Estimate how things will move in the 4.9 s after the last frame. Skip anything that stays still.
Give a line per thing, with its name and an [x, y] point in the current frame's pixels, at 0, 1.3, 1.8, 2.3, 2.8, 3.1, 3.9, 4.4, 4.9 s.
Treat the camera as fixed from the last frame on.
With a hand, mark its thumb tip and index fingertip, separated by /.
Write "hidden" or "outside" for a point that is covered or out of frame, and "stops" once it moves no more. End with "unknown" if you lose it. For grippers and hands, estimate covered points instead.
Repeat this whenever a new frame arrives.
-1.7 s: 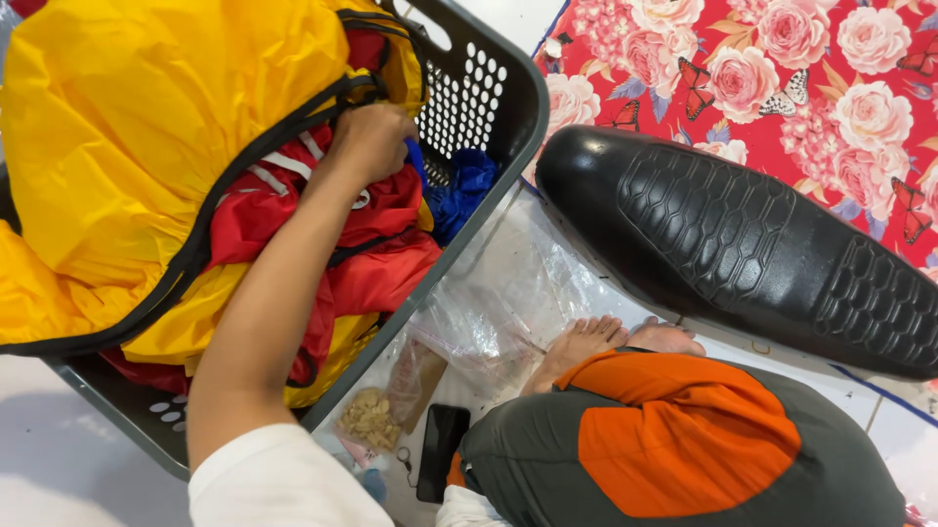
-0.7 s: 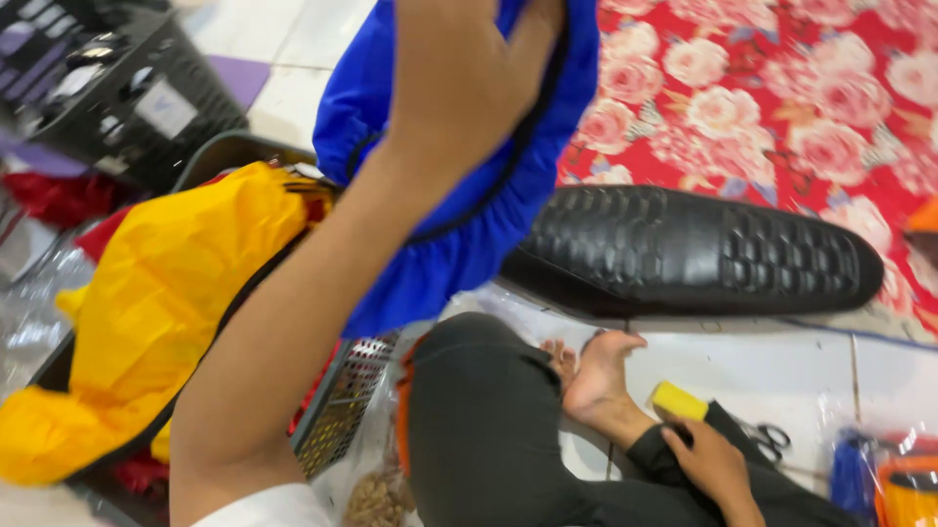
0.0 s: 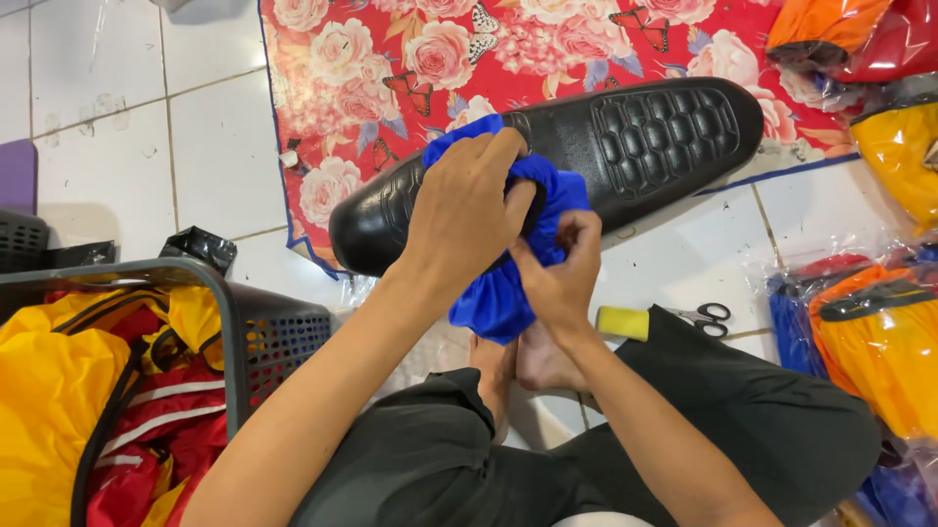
blue fabric cover with black trim: [525, 234] [558, 233] [488, 215] [510, 219] [517, 237] [511, 249] [491, 214] [489, 240] [481, 243]
black-handled scissors: [699, 318] hidden hidden hidden [686, 318] [672, 287] [665, 283] [664, 288] [665, 292]
left hand: [519, 176]/[518, 154] [501, 218]/[496, 221] [560, 254]/[567, 219] [559, 240]/[566, 236] [554, 223]/[548, 233] [551, 216]/[550, 218] [555, 234]/[553, 228] [545, 219]/[546, 211] [539, 217]/[544, 212]
right hand: [508, 236]/[549, 228] [606, 253]/[597, 248] [609, 232]/[598, 234] [628, 244]/[628, 227] [681, 339]/[697, 328] [681, 310]/[681, 301] [679, 301]/[687, 277] [667, 307]/[679, 277] [667, 312]/[666, 282]

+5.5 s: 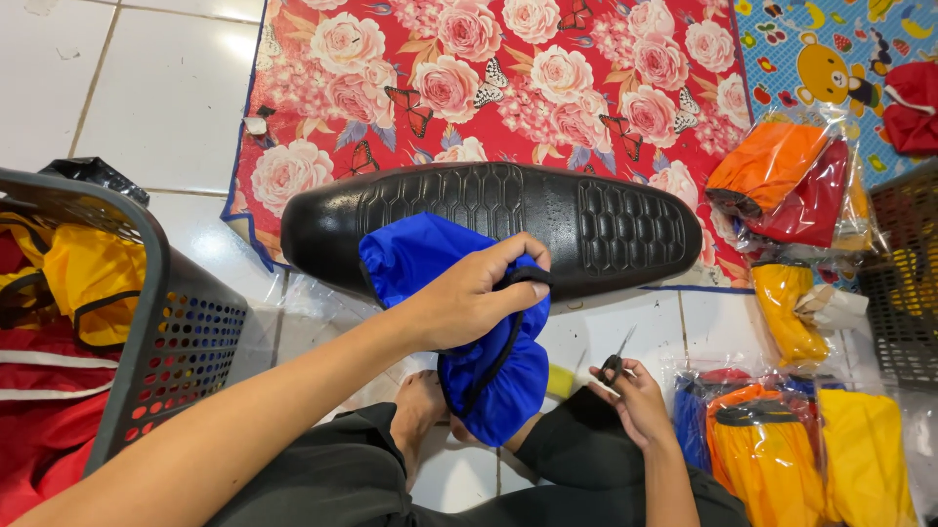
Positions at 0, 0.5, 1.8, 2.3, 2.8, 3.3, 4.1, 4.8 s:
blue fabric cover with black trim: [462, 315] [461, 303] [447, 284] [446, 287] [442, 291] stops
black-handled scissors: [613, 365] [617, 385] [591, 367] [590, 372] [589, 372] [591, 370] [603, 366] [598, 368]
left hand: [536, 295]/[541, 280] [541, 297]/[559, 285] [545, 335]/[554, 327] [534, 339]/[550, 339] [532, 341]/[546, 345] [531, 342]/[542, 350] [542, 330]/[539, 345] [537, 331]/[534, 343]
right hand: [612, 374]/[614, 368] [604, 414]/[623, 393] [589, 411]/[609, 343] [590, 415]/[606, 347] [589, 411]/[601, 346] [590, 407]/[605, 349] [600, 409]/[625, 341] [603, 413]/[622, 346]

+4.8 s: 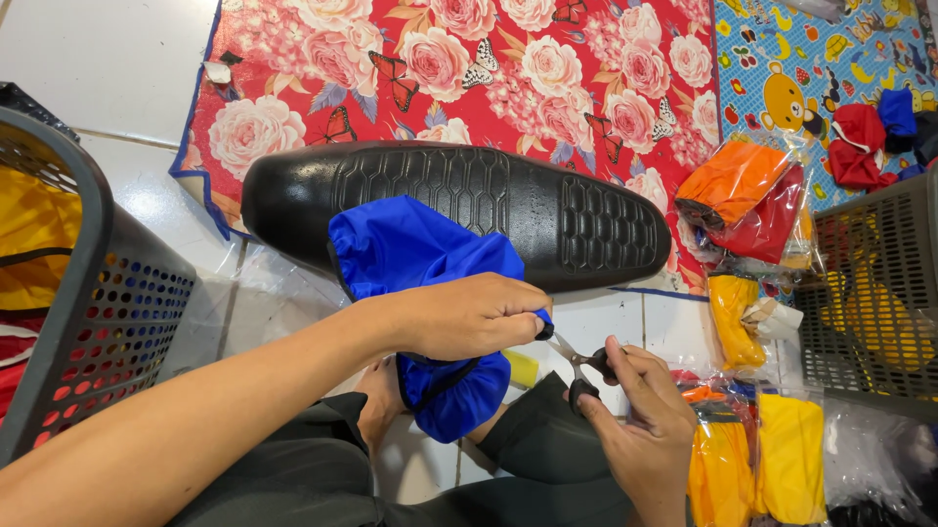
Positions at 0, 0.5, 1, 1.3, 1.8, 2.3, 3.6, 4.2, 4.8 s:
black-handled scissors: [579, 362] [581, 358] [576, 368] [539, 419] [584, 380] [581, 379] [582, 379] [594, 375] [584, 377]
right hand: [579, 405]/[604, 342] [585, 405]/[612, 348] [585, 414]/[599, 356] [559, 447]/[550, 386] [588, 428]/[609, 365] [585, 424]/[602, 363] [587, 412]/[607, 368] [594, 417]/[619, 366] [587, 421]/[611, 369]

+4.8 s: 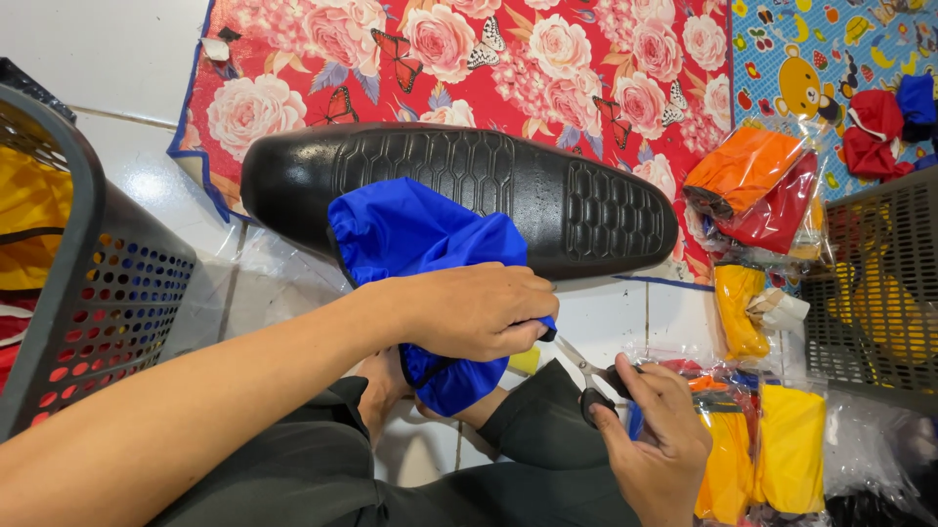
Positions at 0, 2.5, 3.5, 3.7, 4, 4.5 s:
blue fabric cover with black trim: [432, 263] [485, 398] [480, 280] [477, 280] [468, 275] [455, 269]
black-handled scissors: [589, 370] [594, 389] [594, 365] [592, 362] [590, 365] [585, 367]
left hand: [533, 334]/[535, 330] outside [546, 335]/[582, 315] [551, 333]/[581, 319] [545, 331]/[566, 318] [546, 330]/[562, 313]
right hand: [591, 414]/[618, 363] [590, 415]/[601, 374] [586, 408]/[616, 351] [588, 407]/[615, 349] [589, 412]/[616, 352] [580, 409]/[608, 351]

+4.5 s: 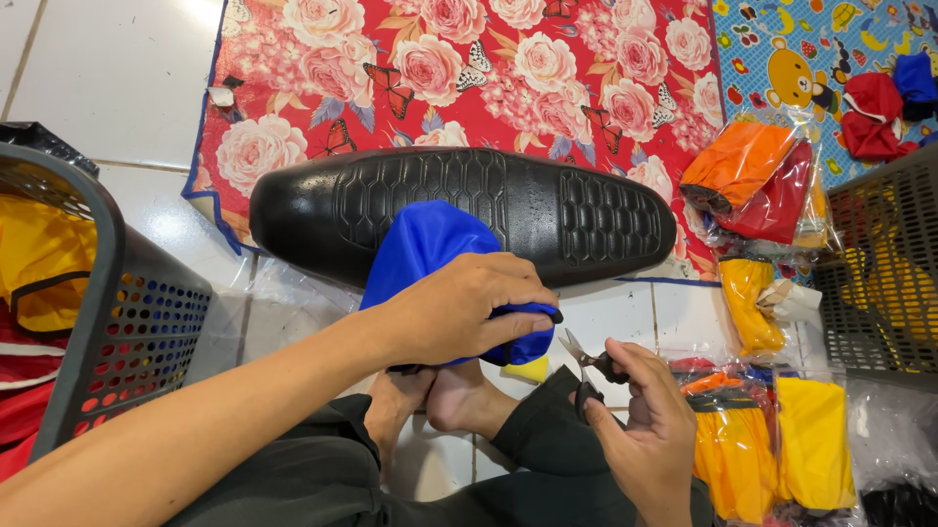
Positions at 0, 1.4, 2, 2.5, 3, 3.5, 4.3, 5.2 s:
blue fabric cover with black trim: [447, 275] [427, 268] [424, 265] [420, 266] [419, 266] [423, 268] [438, 278] [427, 275]
black-handled scissors: [585, 363] [573, 356] [568, 354] [564, 352] [558, 349] [599, 340] [580, 351] [534, 336]
left hand: [537, 327]/[552, 310] [532, 328]/[549, 313] [532, 327]/[548, 315] [528, 326]/[544, 312] [530, 319]/[546, 305] [522, 303]/[561, 280] [535, 301]/[557, 298] [533, 309]/[555, 306]
right hand: [584, 405]/[606, 346] [584, 402]/[609, 342] [585, 402]/[614, 342] [586, 397]/[611, 341] [583, 388]/[607, 334] [600, 361]/[625, 322] [596, 387]/[629, 338] [586, 380]/[614, 328]

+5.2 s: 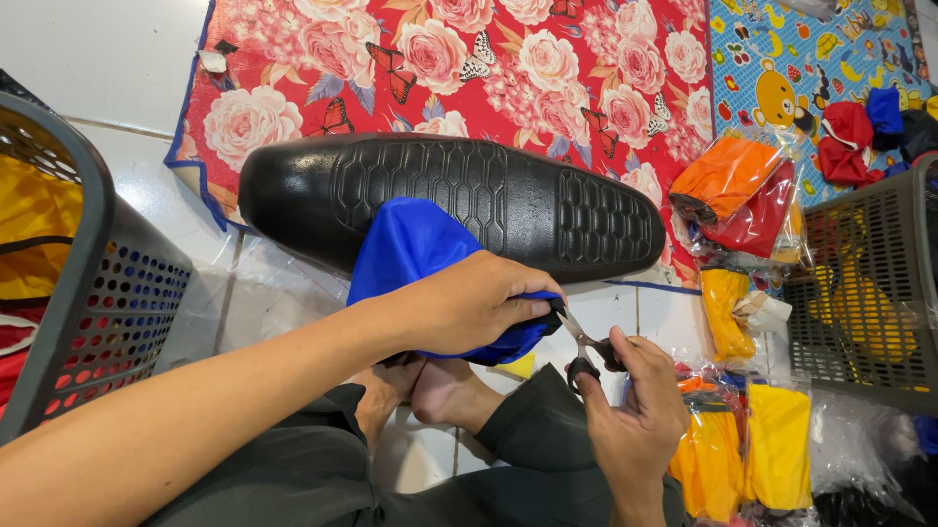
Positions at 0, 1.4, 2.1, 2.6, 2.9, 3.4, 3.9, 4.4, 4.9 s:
blue fabric cover with black trim: [432, 271] [435, 274] [444, 283] [449, 282] [445, 283] [461, 278] [481, 298] [475, 303] [476, 313]
black-handled scissors: [583, 343] [587, 340] [552, 364] [552, 364] [552, 364] [552, 364] hidden hidden hidden
left hand: [538, 311]/[559, 309] [530, 286]/[555, 272] [539, 252]/[570, 232] [552, 276]/[574, 237] [566, 272]/[579, 232] [571, 277]/[578, 262] [574, 281]/[568, 295] [575, 318]/[589, 288] [578, 306]/[585, 292]
right hand: [581, 382]/[613, 333] [586, 358]/[599, 335] [573, 349]/[579, 338] [566, 310]/[577, 289] [580, 295]/[583, 287] [603, 287]/[591, 282] [625, 287]/[597, 297] [626, 292]/[617, 286] [611, 301]/[601, 296]

